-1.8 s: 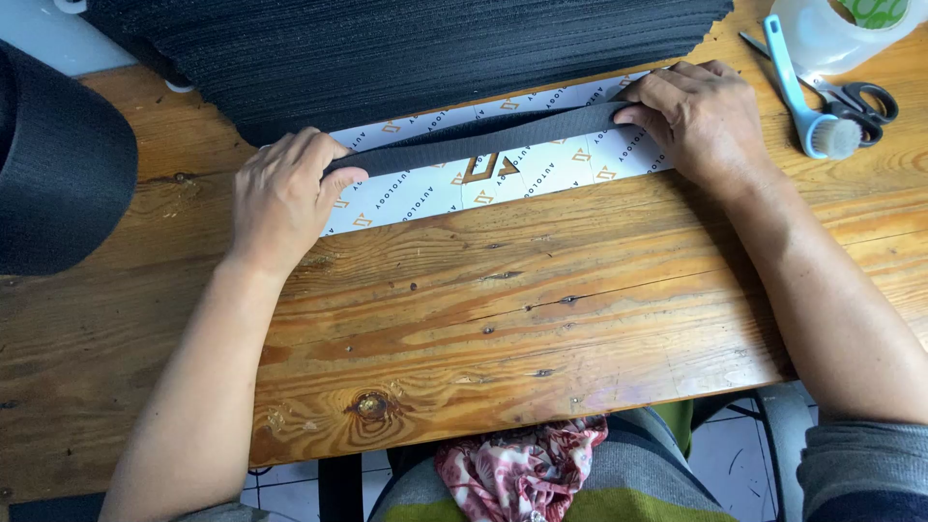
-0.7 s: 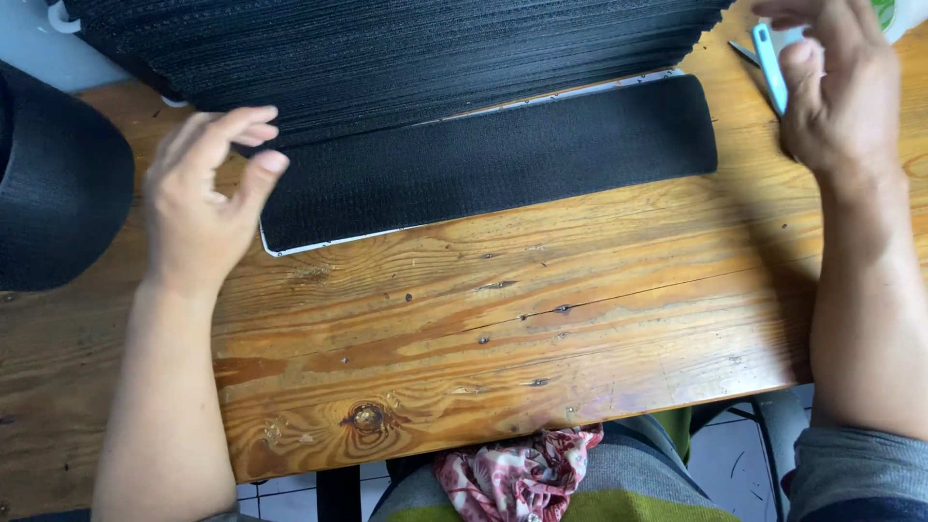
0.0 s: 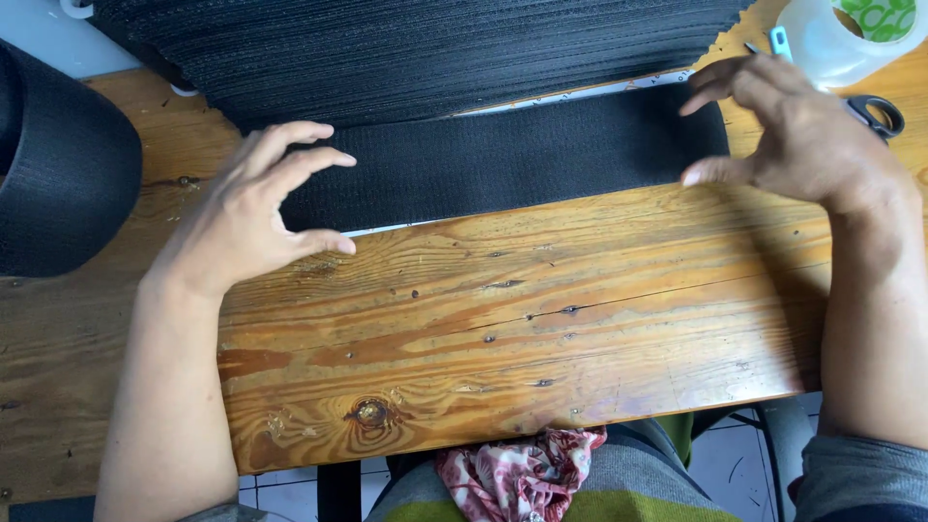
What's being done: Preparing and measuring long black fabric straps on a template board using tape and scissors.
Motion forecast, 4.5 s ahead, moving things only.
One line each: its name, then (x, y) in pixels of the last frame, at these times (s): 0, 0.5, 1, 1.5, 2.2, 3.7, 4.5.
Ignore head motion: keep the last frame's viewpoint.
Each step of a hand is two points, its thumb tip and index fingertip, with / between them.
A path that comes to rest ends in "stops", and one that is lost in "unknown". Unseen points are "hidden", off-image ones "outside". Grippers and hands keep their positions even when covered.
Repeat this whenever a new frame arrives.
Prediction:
long black fabric strap: (500, 157) (498, 153) (497, 132) (495, 144) (492, 110) (503, 113) (496, 106)
left hand: (351, 250)/(348, 161) (332, 238)/(340, 200) (312, 154)/(302, 156) (314, 185)/(301, 183) (290, 130)/(272, 135) (287, 154)/(276, 157) (288, 145)/(273, 168)
right hand: (695, 184)/(690, 109) (679, 185)/(658, 147) (695, 101)/(707, 110) (699, 135)/(696, 123) (707, 76)/(735, 96) (721, 88)/(721, 91) (709, 81)/(728, 96)

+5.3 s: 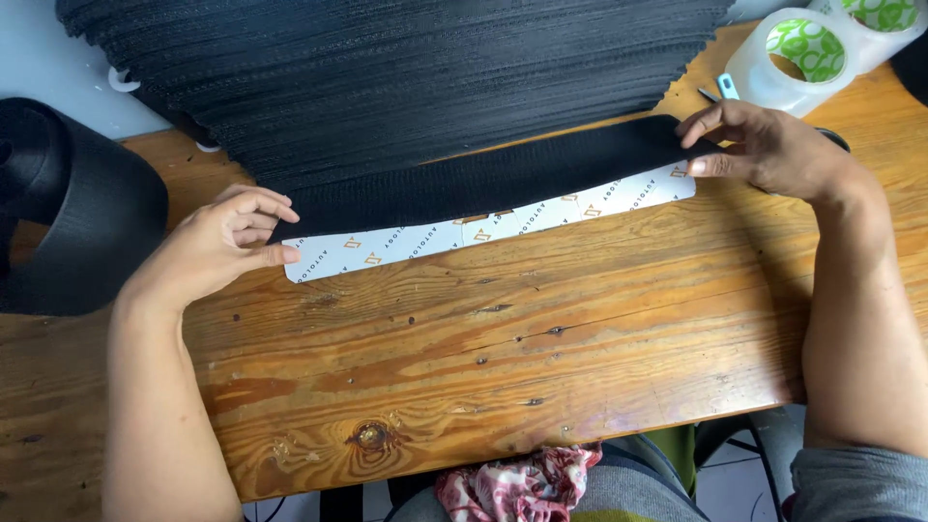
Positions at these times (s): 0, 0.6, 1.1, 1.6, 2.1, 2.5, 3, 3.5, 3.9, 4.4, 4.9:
left hand: (296, 256)/(297, 226) (294, 223)/(282, 246) (292, 232)/(294, 213) (301, 253)/(296, 181) (323, 273)/(305, 183) (322, 233)/(302, 186) (304, 204)/(294, 191) (297, 208)/(290, 168) (308, 222)/(301, 192) (311, 209)/(307, 202) (350, 224)/(341, 179)
right hand: (695, 169)/(688, 145) (676, 153)/(692, 167) (681, 158)/(688, 131) (693, 184)/(682, 102) (698, 167)/(700, 117) (691, 166)/(697, 102) (680, 166)/(680, 105) (678, 176)/(671, 101) (678, 154)/(671, 122) (650, 154)/(653, 131) (624, 155)/(648, 128)

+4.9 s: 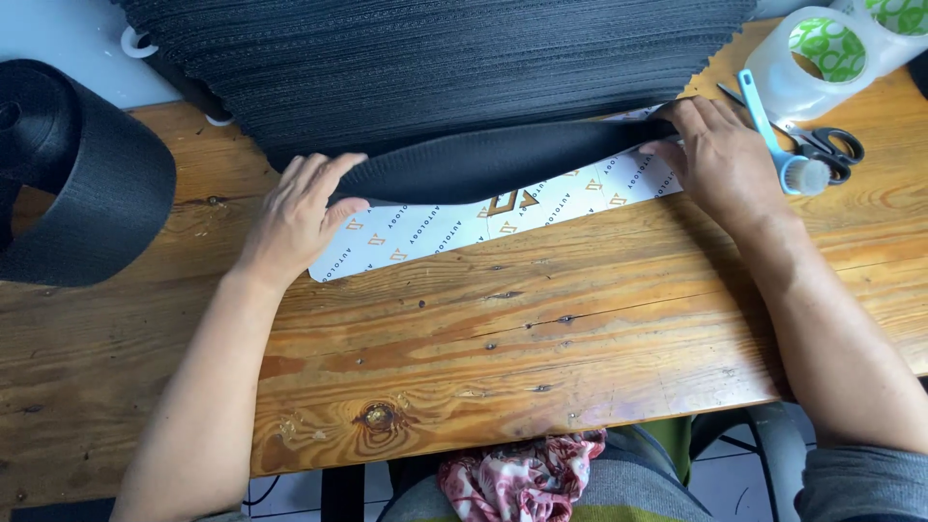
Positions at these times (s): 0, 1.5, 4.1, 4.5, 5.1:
long black fabric strap: (493, 161) (509, 161) (525, 179) (517, 178) (540, 174)
glossy white plastic roll: hidden outside outside (805, 150) (725, 312)
left hand: (367, 204)/(361, 158) (354, 192)/(358, 155) (389, 257)/(381, 175) (389, 258)/(380, 176) (390, 262)/(377, 165)
right hand: (644, 146)/(670, 120) (663, 140)/(675, 133) outside (883, 206)/(906, 81) (732, 159)/(728, 159)

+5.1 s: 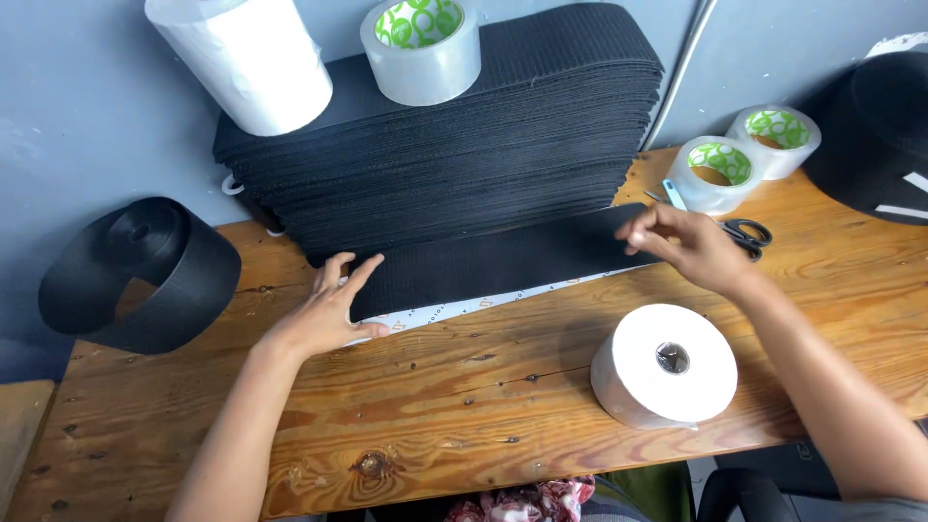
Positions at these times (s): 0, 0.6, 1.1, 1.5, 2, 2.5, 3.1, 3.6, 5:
clear tape roll with green core: (420, 48) (420, 48) (420, 48) (420, 48) (420, 48) (420, 48) (426, 53) (399, 138) (230, 323)
left hand: (385, 330)/(379, 257) (532, 104)/(527, 77) (530, 71)/(521, 88) (516, 80)/(514, 94) (389, 211)/(372, 224) (302, 228)/(310, 218) (449, 87)/(405, 52) (395, 202)/(363, 161) (305, 57)/(156, 3)
right hand: (635, 243)/(634, 243) (581, 257)/(579, 235) stops

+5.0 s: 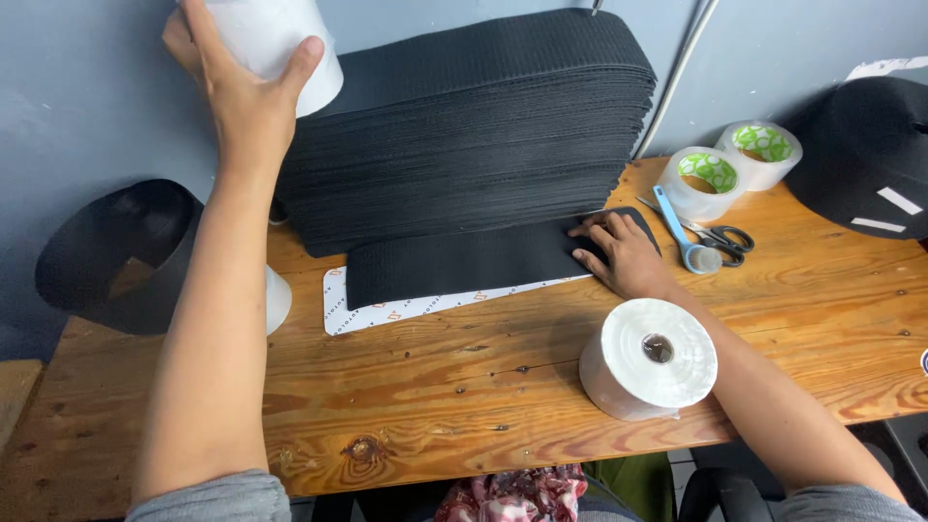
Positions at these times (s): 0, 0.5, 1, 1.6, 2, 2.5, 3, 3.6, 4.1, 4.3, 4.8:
long black fabric strap: (496, 260) (497, 260) (497, 261) (490, 263) (488, 266) (500, 263) (483, 177) (434, 57) stops
white roll with cardboard core: (273, 46) (236, 41) (229, 265) (263, 357) (258, 344) stops
left hand: (322, 45)/outside (252, 20)/(156, 5) (248, 304)/(162, 252) (271, 403)/(210, 355) (304, 379)/(272, 335) (389, 308)/(405, 278) (239, 217)/(271, 188) (183, 98)/(216, 95) (233, 100)/(257, 91) (224, 107)/(260, 89) (273, 106)/(260, 86)
right hand: (576, 252)/(572, 233) (576, 253)/(573, 233) (574, 257)/(571, 234) (569, 276)/(565, 237) (575, 284)/(563, 247) (581, 263)/(586, 256) (715, 186)/(691, 155) (654, 38)/(636, 34) (661, 52)/(619, 36) (663, 58)/(619, 34) (690, 68)/(632, 32)

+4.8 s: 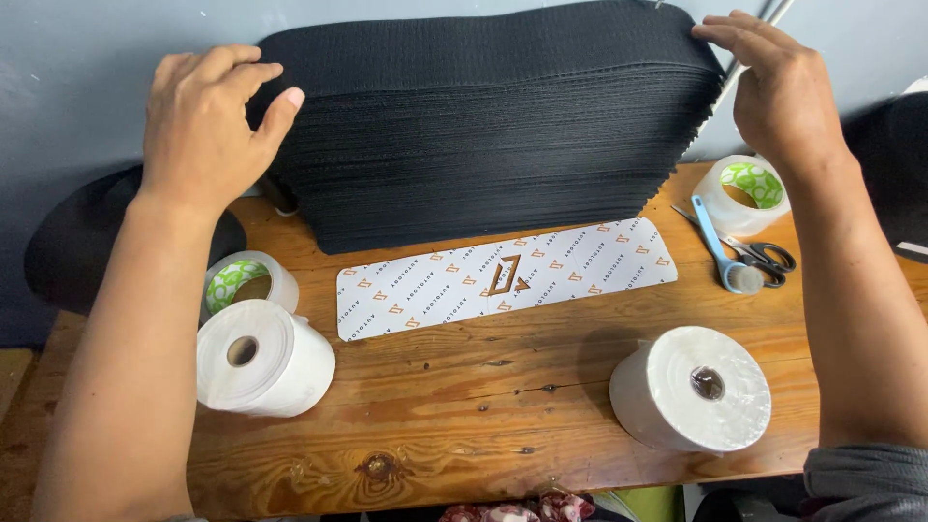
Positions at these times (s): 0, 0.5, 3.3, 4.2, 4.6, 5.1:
glossy white plastic roll: (690, 390) (690, 390) hidden (645, 22) stops
left hand: (292, 95)/(277, 70) (341, 101)/(342, 67) (429, 155)/(413, 60) (250, 366)/(149, 307) (305, 384)/(173, 356) (288, 383)/(175, 354)
right hand: (761, 75)/(699, 30) (665, 93)/(671, 50) unknown

